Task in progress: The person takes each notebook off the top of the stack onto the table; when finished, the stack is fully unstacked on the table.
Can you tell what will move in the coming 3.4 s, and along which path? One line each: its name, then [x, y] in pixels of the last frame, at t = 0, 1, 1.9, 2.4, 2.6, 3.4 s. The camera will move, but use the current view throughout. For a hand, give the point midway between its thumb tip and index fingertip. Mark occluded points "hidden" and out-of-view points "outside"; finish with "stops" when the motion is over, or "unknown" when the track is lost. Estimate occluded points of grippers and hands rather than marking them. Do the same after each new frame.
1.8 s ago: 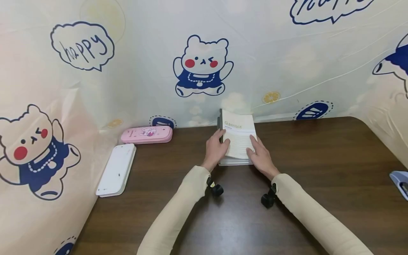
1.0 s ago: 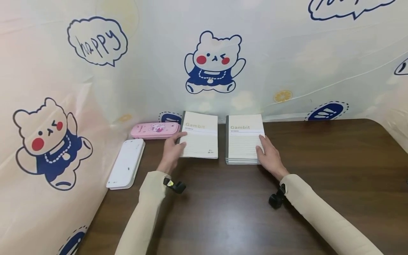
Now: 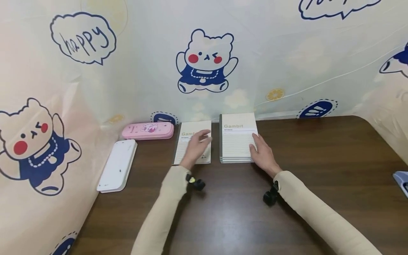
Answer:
beige Gambit notebook: [239, 135] [243, 135] [291, 128] [281, 139] stops
left hand: [204, 135] [216, 135] [216, 135] unknown

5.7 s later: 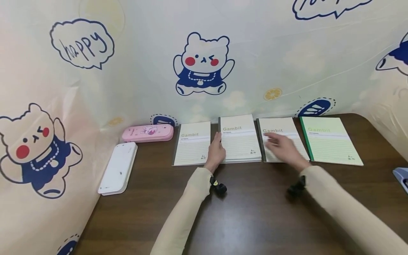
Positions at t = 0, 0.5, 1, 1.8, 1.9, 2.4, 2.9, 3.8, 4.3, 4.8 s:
beige Gambit notebook: [240, 137] [240, 137] [239, 134] [199, 169] [190, 193] [192, 200] stops
green Gambit notebook: hidden hidden hidden [239, 137] [239, 137] [239, 137] [239, 137] [238, 137] [240, 136] [257, 174]
left hand: [214, 137] [214, 137] [219, 131] [176, 168] [169, 185] [172, 201] [203, 149] [216, 136] stops
right hand: [261, 139] [243, 142] [244, 142] [248, 142] [248, 141] [248, 142] [247, 142] [247, 140] [244, 132] [267, 172]

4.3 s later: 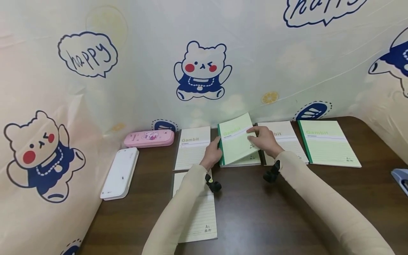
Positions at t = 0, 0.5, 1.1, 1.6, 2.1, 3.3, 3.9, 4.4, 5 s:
green Gambit notebook: [238, 139] [256, 175] [250, 200] stops
green Gambit notebook: [249, 160] [249, 160] [249, 160] [249, 160] [249, 160] [241, 138] [313, 183] [303, 196] [305, 197]
right hand: [243, 135] [266, 172] [257, 203] [248, 160] [240, 145] [244, 134] [320, 177] [307, 197] unknown

